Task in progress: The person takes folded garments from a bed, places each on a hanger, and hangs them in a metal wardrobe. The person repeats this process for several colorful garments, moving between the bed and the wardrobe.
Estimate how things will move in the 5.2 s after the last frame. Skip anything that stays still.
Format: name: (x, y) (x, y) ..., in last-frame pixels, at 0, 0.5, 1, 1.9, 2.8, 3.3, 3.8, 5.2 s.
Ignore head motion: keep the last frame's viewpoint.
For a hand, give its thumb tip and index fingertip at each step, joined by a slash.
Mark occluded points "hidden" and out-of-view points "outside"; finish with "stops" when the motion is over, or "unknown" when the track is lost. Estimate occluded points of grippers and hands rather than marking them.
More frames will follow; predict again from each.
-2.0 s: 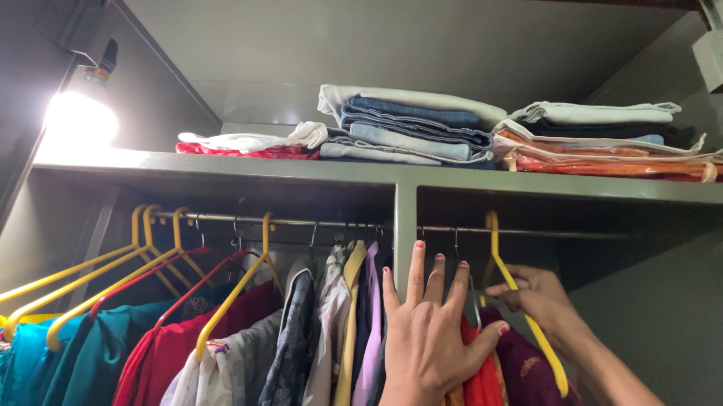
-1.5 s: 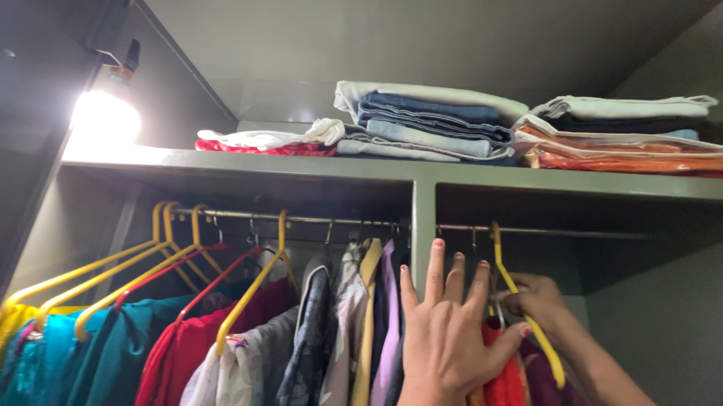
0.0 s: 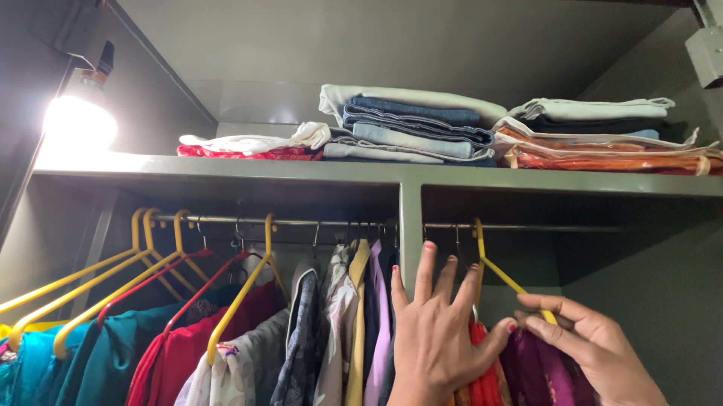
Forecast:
purple saree on yellow hanger: (540, 363) (540, 373) (562, 395) outside outside outside outside hidden
left hand: (510, 322)/(471, 264) (512, 330)/(468, 265) (547, 339)/(496, 266) outside unknown
right hand: (533, 316)/(522, 303) (534, 321)/(520, 313) (538, 336)/(533, 309) outside unknown

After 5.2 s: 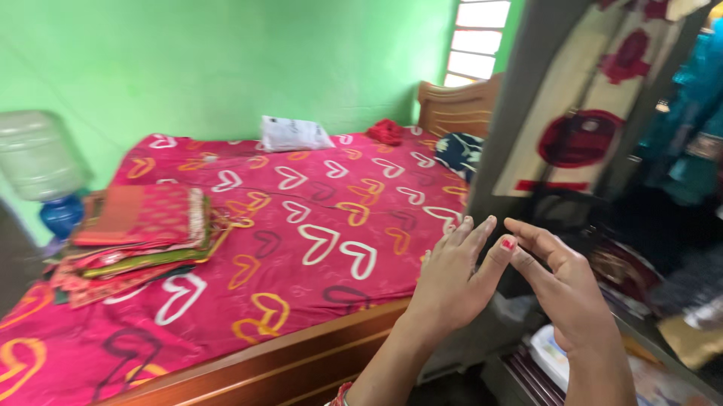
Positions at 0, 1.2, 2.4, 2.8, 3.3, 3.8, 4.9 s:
pink and orange saree on red hanger: (141, 214) (141, 214) (141, 214) (141, 214) (148, 231) (137, 224) (95, 168)
left hand: (508, 248)/(487, 219) (140, 196)/(150, 186) (171, 179)/(168, 178) (174, 207)/(167, 202) (177, 231)/(168, 222) (172, 227)/(165, 221) (139, 172)/(127, 150)
right hand: (512, 252)/(509, 227) (172, 198)/(184, 184) (198, 179)/(201, 179) (207, 207)/(213, 208) (220, 232)/(224, 234) (209, 211)/(210, 211) (119, 122)/(120, 123)

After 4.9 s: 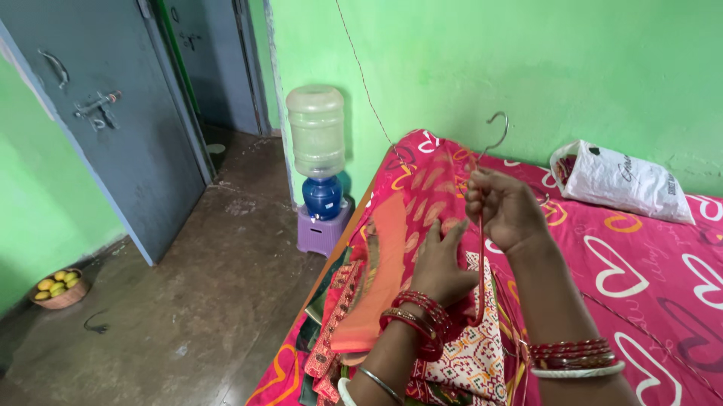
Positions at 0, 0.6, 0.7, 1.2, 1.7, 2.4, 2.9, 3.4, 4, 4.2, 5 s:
pink and orange saree on red hanger: (418, 254) (570, 260) (610, 278) outside hidden hidden hidden hidden hidden hidden hidden
left hand: (477, 276)/(462, 218) (625, 291)/(604, 212) (681, 307)/(655, 223) outside unknown
right hand: (477, 174)/(476, 173) (601, 131)/(592, 104) (649, 137)/(639, 106) outside outside unknown

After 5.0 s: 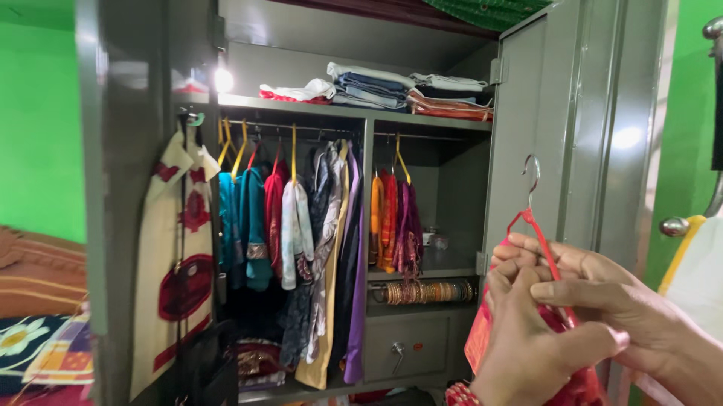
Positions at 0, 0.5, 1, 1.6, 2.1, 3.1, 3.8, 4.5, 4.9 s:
pink and orange saree on red hanger: (514, 327) (450, 272) (445, 234) (445, 211) (429, 194) (409, 181) (397, 176) stops
left hand: (612, 341)/(568, 263) (527, 327)/(491, 242) (476, 252)/(465, 205) (480, 232)/(460, 194) (445, 211)/(442, 185) (391, 171)/(381, 152) (385, 178)/(376, 159) stops
right hand: (539, 282)/(516, 260) (478, 231)/(474, 216) (464, 201)/(462, 189) (465, 184)/(453, 172) (445, 173)/(436, 157) (413, 166)/(408, 155) (397, 159)/(390, 146) (390, 154)/(383, 145) (390, 155)/(384, 147)

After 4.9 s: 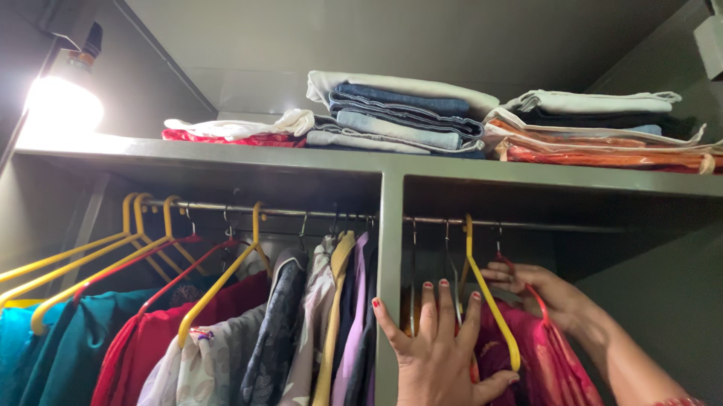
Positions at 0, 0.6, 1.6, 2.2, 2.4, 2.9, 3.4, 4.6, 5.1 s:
pink and orange saree on red hanger: (548, 363) (553, 359) (569, 388) outside outside outside outside stops
left hand: (518, 377)/(469, 297) (519, 380)/(470, 299) (521, 384)/(468, 301) (531, 395)/(476, 306) (537, 399)/(477, 308) outside/(506, 341) outside unknown
right hand: (512, 286)/(490, 267) (526, 259)/(502, 267) (559, 291)/(544, 326) (557, 315)/(540, 339) (562, 315)/(547, 338) (629, 355)/(607, 331) outside unknown

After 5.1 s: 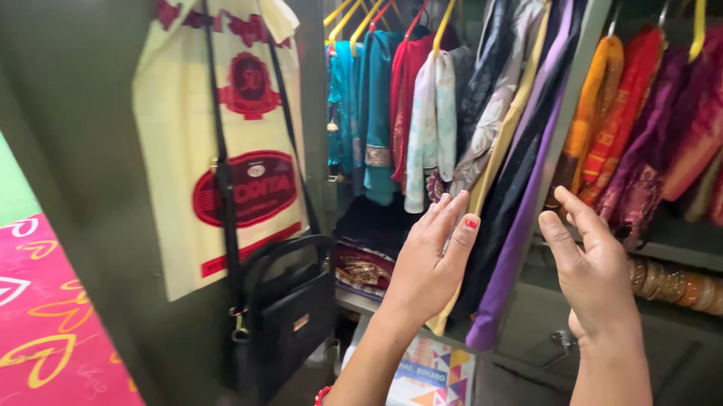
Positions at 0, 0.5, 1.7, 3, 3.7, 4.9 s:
left hand: (471, 223)/(460, 194) (323, 254)/(333, 220) outside unknown
right hand: (545, 218)/(557, 190) (405, 246)/(418, 223) (196, 387)/(197, 327) unknown

